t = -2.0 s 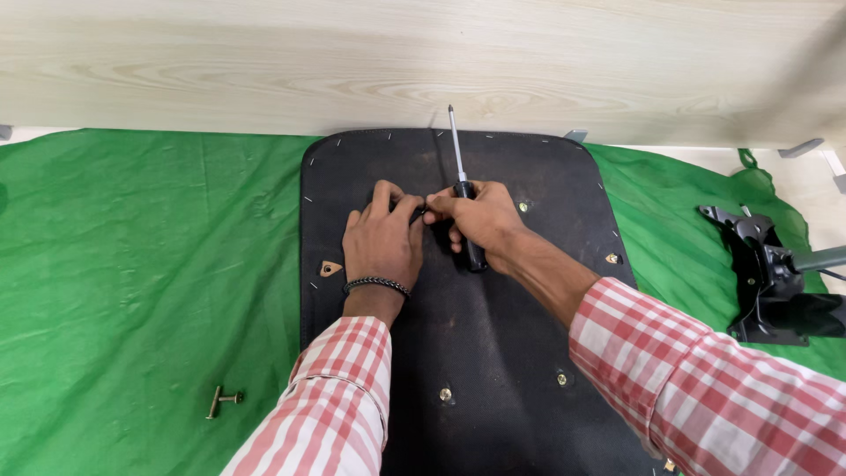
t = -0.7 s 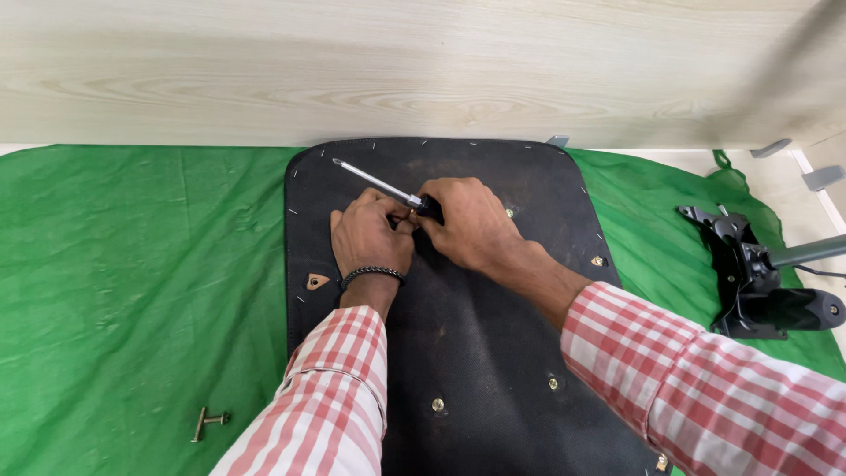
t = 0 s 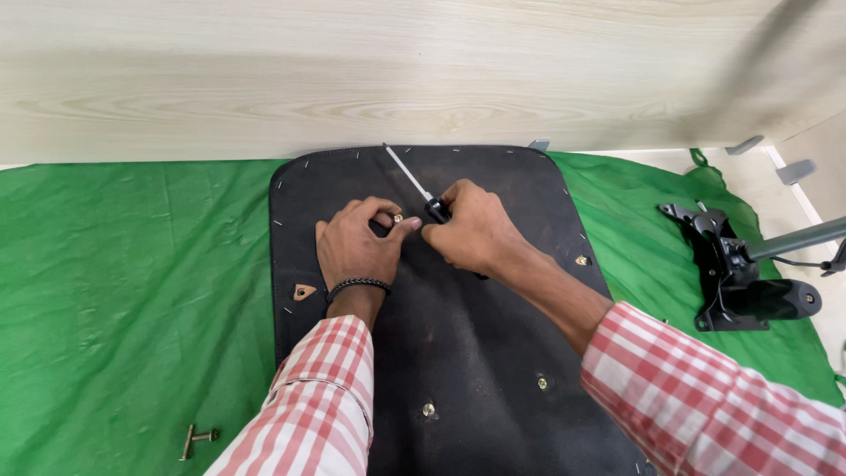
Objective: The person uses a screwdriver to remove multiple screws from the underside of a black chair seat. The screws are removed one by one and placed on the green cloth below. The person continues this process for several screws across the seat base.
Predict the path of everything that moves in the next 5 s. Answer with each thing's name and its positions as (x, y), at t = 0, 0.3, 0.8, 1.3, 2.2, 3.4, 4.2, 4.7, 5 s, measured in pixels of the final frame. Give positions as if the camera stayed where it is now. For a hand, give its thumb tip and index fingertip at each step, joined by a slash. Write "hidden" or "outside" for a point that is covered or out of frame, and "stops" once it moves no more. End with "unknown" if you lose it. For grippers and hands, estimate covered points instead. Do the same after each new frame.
black-handled screwdriver: (434, 206) (439, 225) (457, 212) (451, 201) (445, 194) (440, 188) (430, 176) (420, 172) (424, 168)
left hand: (415, 226)/(395, 220) (405, 225)/(398, 220) (404, 220)/(396, 206) (402, 219)/(400, 208) (403, 221)/(403, 209) (401, 218)/(405, 209) (402, 213)/(406, 214) (408, 210)/(404, 211) (405, 209)/(409, 200)
right hand: (431, 230)/(451, 211) (455, 247)/(462, 222) (476, 225)/(486, 201) (469, 213)/(475, 190) (467, 201)/(463, 180) (470, 186)/(457, 174) (443, 162)/(457, 133) (415, 125)/(437, 97) (434, 134)/(409, 103)

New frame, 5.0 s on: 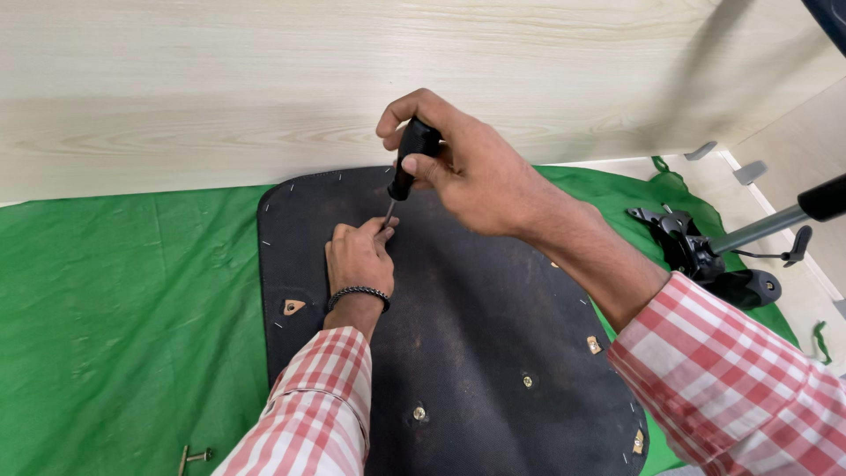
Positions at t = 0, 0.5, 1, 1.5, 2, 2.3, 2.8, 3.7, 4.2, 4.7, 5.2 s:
left hand: (388, 229)/(391, 220) (388, 227)/(389, 223) (400, 226)/(398, 223) (390, 228)/(396, 217) (386, 232)/(398, 223) (407, 230)/(397, 220) (394, 226)/(400, 223) (399, 219)/(394, 221) (405, 228)/(396, 218) (408, 225)/(394, 221) (394, 218)/(395, 221)
right hand: (407, 158)/(382, 131) (401, 146)/(396, 101) (389, 157)/(407, 113) (403, 169)/(407, 112) (409, 171)/(399, 98) (400, 171)/(414, 123) (400, 189)/(393, 120) (396, 188)/(419, 130) (387, 177)/(405, 150) (381, 184)/(396, 149) (384, 188)/(380, 144)

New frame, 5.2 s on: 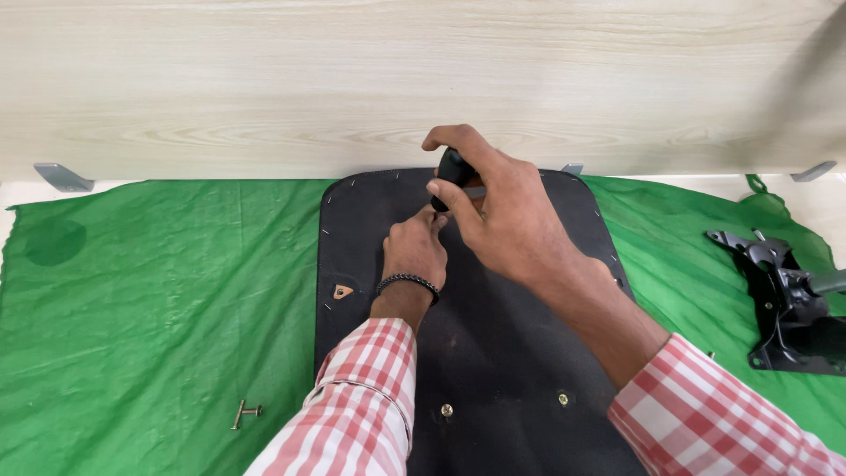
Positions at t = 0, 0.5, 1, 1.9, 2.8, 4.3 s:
right hand: (430, 189)/(431, 146) (440, 188)/(413, 136) (429, 180)/(448, 145) (432, 188)/(427, 161) (417, 180)/(416, 129) (421, 179)/(434, 151)

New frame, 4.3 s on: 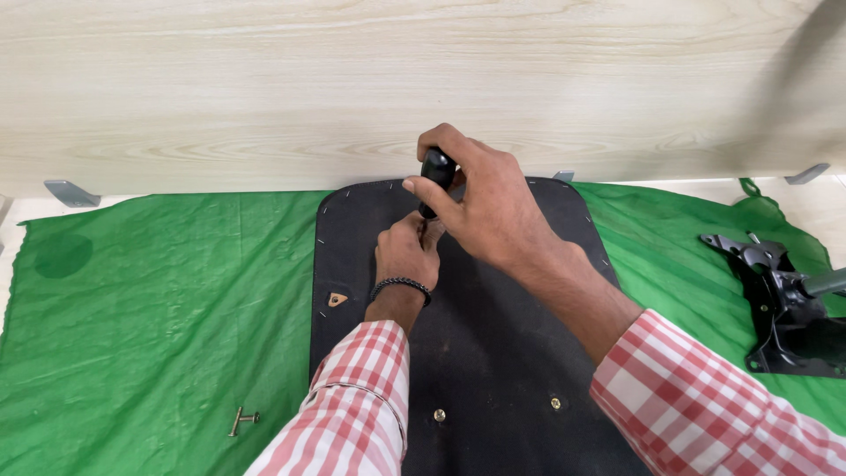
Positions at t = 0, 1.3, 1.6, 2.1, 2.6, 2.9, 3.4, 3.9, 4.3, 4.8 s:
left hand: (439, 225)/(433, 240) (434, 219)/(439, 219) (440, 223)/(437, 223) (439, 221)/(433, 222) (439, 224)/(436, 231) (432, 218)/(434, 223) (433, 220)/(433, 233) (429, 223)/(431, 225) (429, 223)/(432, 232) (434, 226)/(433, 239)
right hand: (409, 184)/(421, 157) (425, 178)/(423, 128) (422, 180)/(426, 141) (423, 184)/(414, 143) (414, 188)/(412, 149) (426, 182)/(400, 141) (415, 183)/(403, 135) (421, 189)/(408, 137) (416, 192)/(425, 146) (413, 188)/(433, 139)

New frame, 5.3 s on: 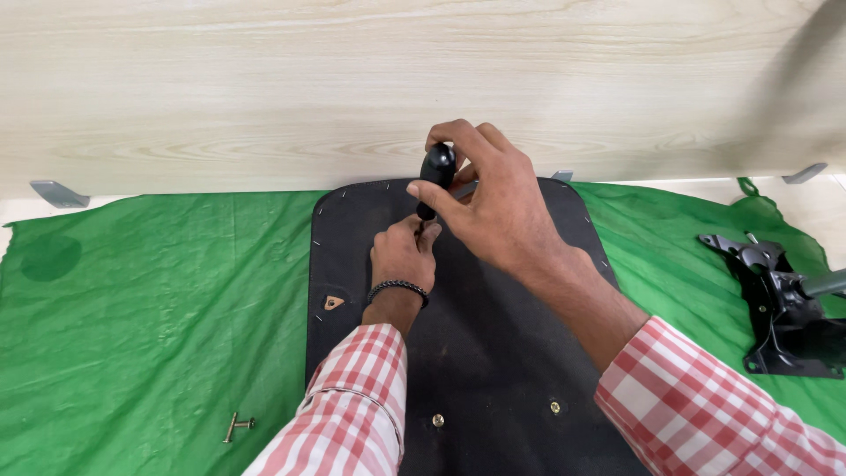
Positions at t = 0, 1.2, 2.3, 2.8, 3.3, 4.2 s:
right hand: (417, 191)/(432, 143) (433, 186)/(428, 125) (433, 186)/(423, 140) (435, 189)/(429, 133) (428, 184)/(440, 153) (431, 186)/(424, 152)

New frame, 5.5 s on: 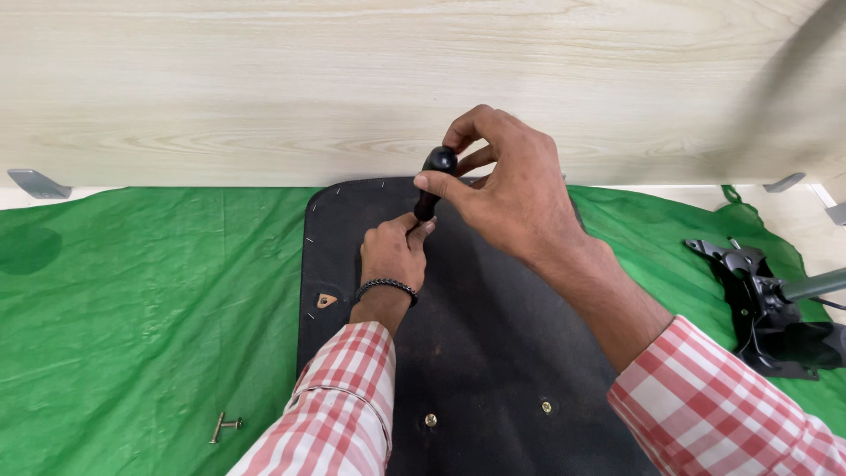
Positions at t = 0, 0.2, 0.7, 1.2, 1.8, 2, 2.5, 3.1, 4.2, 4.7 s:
right hand: (430, 183)/(451, 147) (430, 182)/(423, 149) (437, 179)/(421, 141) (438, 184)/(428, 150) (441, 193)/(428, 153) (437, 185)/(463, 167) (438, 187)/(448, 153) (437, 182)/(464, 165) (429, 194)/(428, 156) (434, 190)/(422, 154)

